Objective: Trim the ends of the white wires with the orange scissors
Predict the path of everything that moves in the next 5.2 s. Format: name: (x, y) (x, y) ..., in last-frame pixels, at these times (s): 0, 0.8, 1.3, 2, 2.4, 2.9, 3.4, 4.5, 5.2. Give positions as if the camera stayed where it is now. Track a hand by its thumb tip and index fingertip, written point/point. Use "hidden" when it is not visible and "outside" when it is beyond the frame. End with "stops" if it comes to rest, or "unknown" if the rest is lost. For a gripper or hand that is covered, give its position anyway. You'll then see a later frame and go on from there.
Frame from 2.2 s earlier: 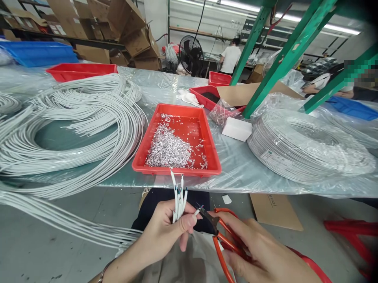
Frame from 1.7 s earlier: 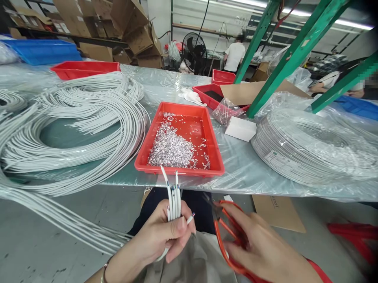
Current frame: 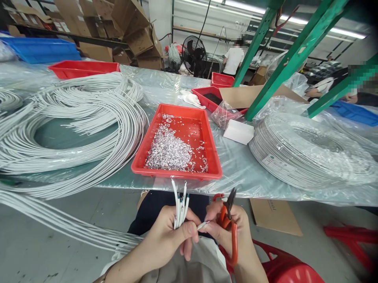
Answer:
orange-handled scissors: (228, 222) (214, 161) (215, 181) (216, 215) (223, 202) (222, 202) (223, 204) (204, 201) (217, 208)
bundle of white wires: (180, 214) (171, 192) (171, 192) (172, 198) (179, 200) (177, 203) (180, 206) (167, 195) (169, 198)
left hand: (202, 221)/(197, 240) (185, 186)/(191, 194) (185, 187)/(189, 192) (190, 197)/(193, 214) (198, 199)/(196, 207) (199, 202)/(200, 208) (199, 206)/(198, 226) (180, 186)/(183, 189) (186, 195)/(184, 213)
right hand: (200, 225)/(206, 224) (207, 164)/(207, 147) unknown

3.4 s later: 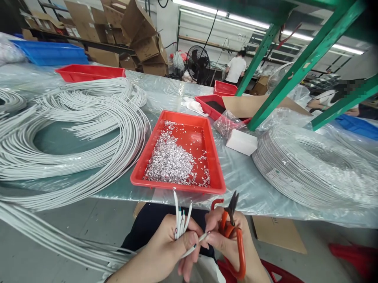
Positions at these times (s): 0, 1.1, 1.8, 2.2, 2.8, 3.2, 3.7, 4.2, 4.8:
orange-handled scissors: (229, 228) (207, 221) (221, 229) (216, 211) (210, 204) (214, 171) (224, 198) (211, 237) (210, 245)
bundle of white wires: (181, 226) (167, 212) (170, 217) (172, 218) (166, 216) (172, 215) (176, 222) (168, 215) (164, 218)
left hand: (202, 230)/(201, 251) (182, 203)/(185, 205) (188, 215)/(185, 234) (194, 215)/(196, 229) (185, 207)/(184, 213) (187, 212)/(190, 219) (180, 233)/(183, 235) (178, 216)/(183, 219) (185, 220)/(186, 222)
right hand: (204, 237)/(206, 234) (218, 245)/(202, 206) (223, 239)/(211, 230) (191, 219)/(205, 220) (182, 215)/(199, 218) (203, 177)/(204, 173) (216, 206)/(213, 187) (211, 265)/(202, 218) (214, 272)/(202, 226)

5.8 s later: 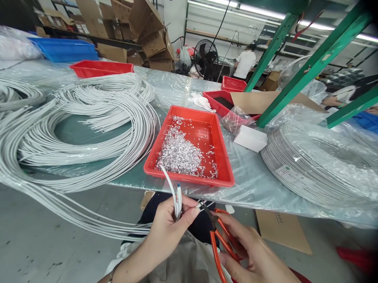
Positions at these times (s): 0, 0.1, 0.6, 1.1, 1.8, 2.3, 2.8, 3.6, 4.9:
orange-handled scissors: (217, 234) (217, 235) (218, 236) (241, 222) (244, 230) (244, 234) (234, 240) (222, 248) (237, 241)
bundle of white wires: (178, 204) (178, 205) (179, 205) (185, 214) (196, 223) (196, 220) (182, 212) stops
left hand: (197, 207)/(197, 211) (198, 208)/(197, 211) (200, 209)/(197, 212) (208, 219)/(206, 223) (213, 240)/(210, 253) (212, 239)/(210, 249) (206, 218)/(200, 225) (206, 222)/(200, 232) (202, 215)/(206, 221)
right hand: (225, 252)/(213, 215) (225, 252)/(213, 215) (222, 250)/(211, 214) (220, 225)/(217, 210) (213, 252)/(219, 245) (211, 250)/(221, 246) unknown

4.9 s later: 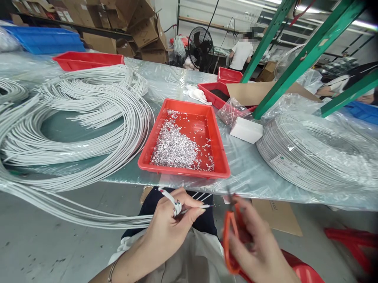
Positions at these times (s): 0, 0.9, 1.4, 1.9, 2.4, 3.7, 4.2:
orange-handled scissors: (232, 230) (235, 210) (235, 205) (223, 199) (233, 225) (245, 217) (237, 213)
bundle of white wires: (177, 207) (194, 213) (183, 206) (183, 209) (179, 203) (184, 206) (190, 209)
left hand: (198, 207)/(202, 212) (210, 231)/(206, 241) (207, 213)/(203, 220) (206, 213)/(206, 222) (203, 207)/(200, 216) (206, 211)/(205, 222) (207, 223)/(204, 238)
right hand: (226, 232)/(224, 203) (218, 230)/(218, 193) (216, 213)/(221, 186) (215, 207)/(210, 186) (217, 243)/(218, 199) (224, 221)/(228, 195) (216, 230)/(225, 193)

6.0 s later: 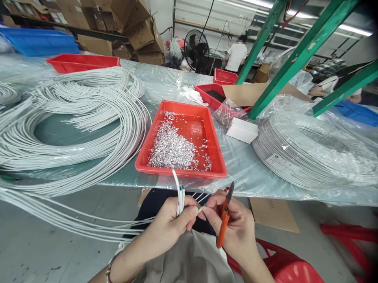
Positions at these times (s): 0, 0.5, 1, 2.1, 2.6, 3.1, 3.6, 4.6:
orange-handled scissors: (225, 215) (234, 198) (223, 162) (216, 234) (221, 237) (218, 223) (216, 213) (219, 195)
bundle of white wires: (181, 202) (181, 199) (177, 197) (175, 203) (174, 203) (172, 200) (176, 202) (171, 191)
left hand: (201, 205)/(198, 223) (199, 199)/(196, 209) (191, 196)/(194, 208) (195, 210)/(193, 215) (193, 217)/(191, 223) (190, 206)/(191, 216) (197, 209)/(193, 222) (191, 197)/(187, 201)
right hand: (202, 207)/(207, 218) (210, 188)/(213, 195) (218, 169)/(217, 152) (222, 243)/(209, 217) (227, 241)/(206, 215) (209, 227)/(215, 234) (194, 208)/(199, 211) (196, 188)/(202, 193)

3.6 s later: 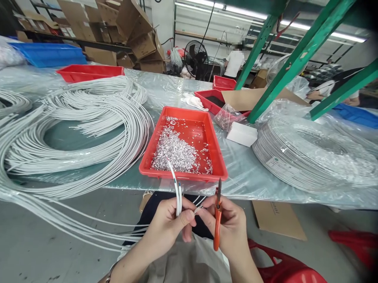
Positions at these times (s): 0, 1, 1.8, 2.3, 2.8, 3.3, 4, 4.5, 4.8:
orange-handled scissors: (218, 214) (220, 196) (213, 203) (217, 209) (236, 189) (208, 200) (203, 226) (210, 235) (211, 237)
bundle of white wires: (179, 203) (174, 193) (172, 195) (174, 201) (170, 200) (156, 202) (154, 209) (160, 214) (162, 213)
left hand: (199, 209)/(195, 223) (193, 198)/(189, 203) (187, 200)/(188, 207) (193, 205)/(191, 212) (183, 201)/(184, 205) (170, 195)/(177, 194) (172, 207)/(179, 212) (181, 213)/(183, 216) (181, 216)/(185, 228)
right hand: (197, 209)/(202, 212) (198, 189)/(203, 194) (183, 203)/(194, 201) (188, 211)/(199, 210) (210, 196)/(215, 197) (205, 210)/(197, 181) (211, 241)/(195, 211) (217, 244)/(199, 213) (221, 248)/(199, 218)

